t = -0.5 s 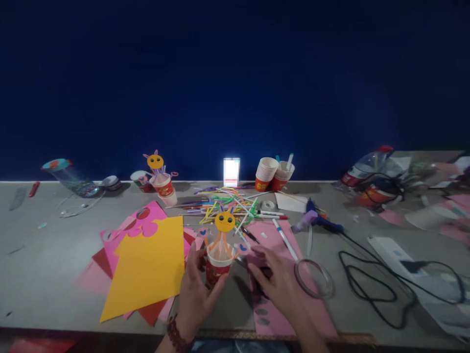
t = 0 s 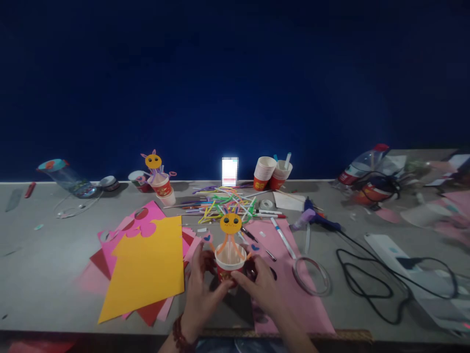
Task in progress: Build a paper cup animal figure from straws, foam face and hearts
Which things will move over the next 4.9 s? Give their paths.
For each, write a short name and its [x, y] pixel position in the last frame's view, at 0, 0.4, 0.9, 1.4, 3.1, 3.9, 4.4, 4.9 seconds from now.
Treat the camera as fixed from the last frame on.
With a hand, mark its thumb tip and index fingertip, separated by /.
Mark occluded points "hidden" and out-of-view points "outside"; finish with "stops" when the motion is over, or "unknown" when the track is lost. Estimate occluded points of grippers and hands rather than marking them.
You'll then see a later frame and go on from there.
red cup bunny figure with orange straws: [229, 261] [228, 261] [192, 230] [146, 169] hidden [189, 211] [213, 225] [233, 222]
stacked cup animal figure with purple straws: [162, 186] [162, 186] [162, 186] [162, 186] [162, 186] [162, 186] [162, 186] [144, 185]
left hand: [226, 276]/[203, 243] [230, 276]/[221, 247] [197, 239]/[187, 222] [154, 173]/[138, 167] unknown
right hand: [233, 271]/[237, 253] [232, 272]/[236, 257] [238, 270]/[238, 250] [238, 274]/[237, 256] [323, 202]/[316, 208] [274, 207]/[274, 215] [207, 236]/[213, 218] [227, 232]/[233, 216]

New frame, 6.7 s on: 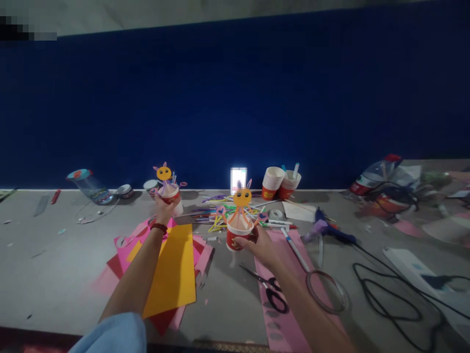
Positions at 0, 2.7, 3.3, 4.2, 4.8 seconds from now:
red cup bunny figure with orange straws: [241, 230] [178, 191] stops
stacked cup animal figure with purple straws: [170, 195] [172, 204] [173, 204] [171, 204] [175, 202]
left hand: [180, 197]/[165, 190] [189, 205]/[180, 198] [190, 206]/[181, 198] [189, 206]/[180, 199] [190, 212]/[182, 200]
right hand: [236, 237]/[241, 223] [178, 195]/[181, 181] [178, 193]/[182, 180] [180, 200]/[186, 178] [202, 219]/[211, 190]

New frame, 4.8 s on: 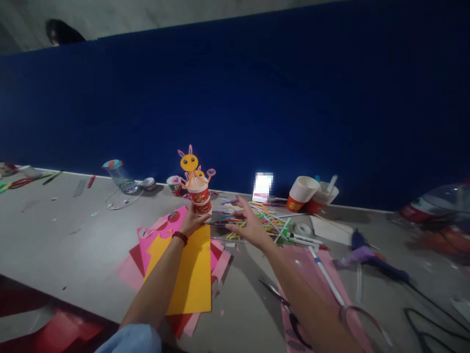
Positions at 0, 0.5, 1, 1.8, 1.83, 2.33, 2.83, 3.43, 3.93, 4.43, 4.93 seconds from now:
left hand: [210, 214]/[202, 201] [208, 212]/[200, 198] [207, 213]/[198, 198] [203, 206]/[197, 194] [202, 206]/[197, 194] [205, 209]/[201, 198] [206, 210]/[203, 201] [205, 210]/[202, 202] [205, 212]/[200, 201] [183, 217]/[183, 216] [199, 231]/[198, 233]
right hand: [226, 225]/[236, 195] [257, 268]/[264, 230] [269, 283]/[274, 243] [269, 288]/[269, 252] [268, 288]/[268, 252] [262, 283]/[261, 251] [273, 286]/[270, 257] [287, 292]/[281, 271] [283, 295]/[277, 275] [288, 286]/[280, 275] [345, 182]/[345, 179]

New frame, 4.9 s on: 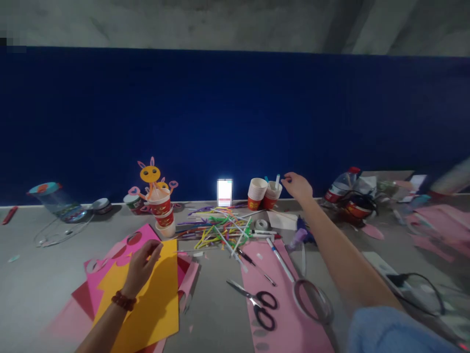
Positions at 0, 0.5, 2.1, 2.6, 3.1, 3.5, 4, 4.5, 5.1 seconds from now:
small white and teal craft knife: [278, 181] [282, 172] hidden hidden hidden hidden hidden hidden hidden
left hand: [161, 247]/[161, 249] [163, 253]/[165, 256] [152, 222]/[153, 221] [155, 229]/[154, 220] [166, 232]/[163, 224] [167, 231]/[162, 223] [166, 230]/[161, 221] [165, 231]/[159, 221] [168, 232]/[162, 225]
right hand: [282, 179]/[282, 177] [281, 165]/[284, 163] [162, 231]/[166, 215] [162, 231]/[164, 215] [162, 229]/[166, 215] [166, 235]/[172, 214] [198, 277]/[196, 249] [237, 317]/[233, 294] [242, 322]/[235, 299]

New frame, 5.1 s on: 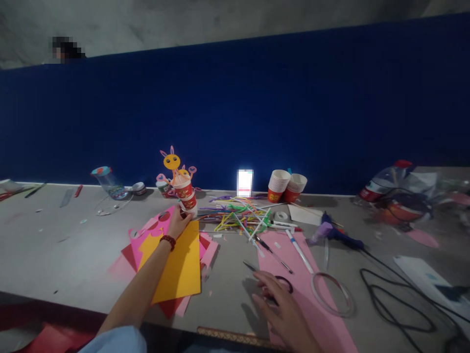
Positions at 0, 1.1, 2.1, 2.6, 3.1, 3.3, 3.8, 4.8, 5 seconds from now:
plain red paper cup: [279, 179] [279, 179] [279, 179] [279, 179] [281, 175] [281, 173] [283, 168] [243, 272] [244, 274]
black-handled scissors: [267, 282] [267, 282] [267, 282] [267, 282] [267, 282] [267, 282] [267, 282] [267, 282] [280, 267]
left hand: [193, 213]/[187, 207] [207, 276]/[210, 251] [209, 275]/[213, 255] [279, 347]/[281, 301] [294, 332]/[288, 288] [294, 332]/[289, 287] [293, 327]/[289, 287] [244, 264]/[240, 248] [250, 272]/[240, 253]
right hand: [257, 295]/[251, 276] [272, 289]/[260, 275] [273, 279]/[267, 265] [286, 180]/[284, 175] unknown

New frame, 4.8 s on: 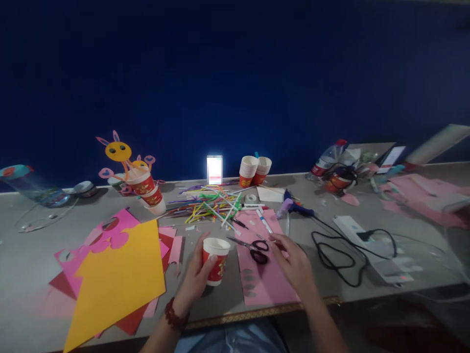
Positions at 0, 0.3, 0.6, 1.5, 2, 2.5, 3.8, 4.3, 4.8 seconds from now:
plain red paper cup: [215, 261] [216, 263] [217, 268] [240, 295] [244, 298] [224, 260] stops
black-handled scissors: [250, 247] [249, 248] [247, 248] [242, 255] [245, 255] [260, 260] [251, 281] [252, 276] [252, 280]
left hand: [215, 254]/[211, 238] [221, 260]/[212, 242] [219, 266]/[220, 246] [233, 332]/[247, 275] [238, 342]/[249, 284] [230, 263]/[217, 238] [222, 259]/[227, 254] [221, 260]/[226, 256] [223, 260]/[228, 260]
right hand: [268, 245]/[263, 238] [258, 254]/[247, 249] [250, 247]/[248, 250] [262, 267]/[236, 255] [254, 251]/[239, 242] [258, 250]/[254, 245] [237, 266]/[230, 262] stops

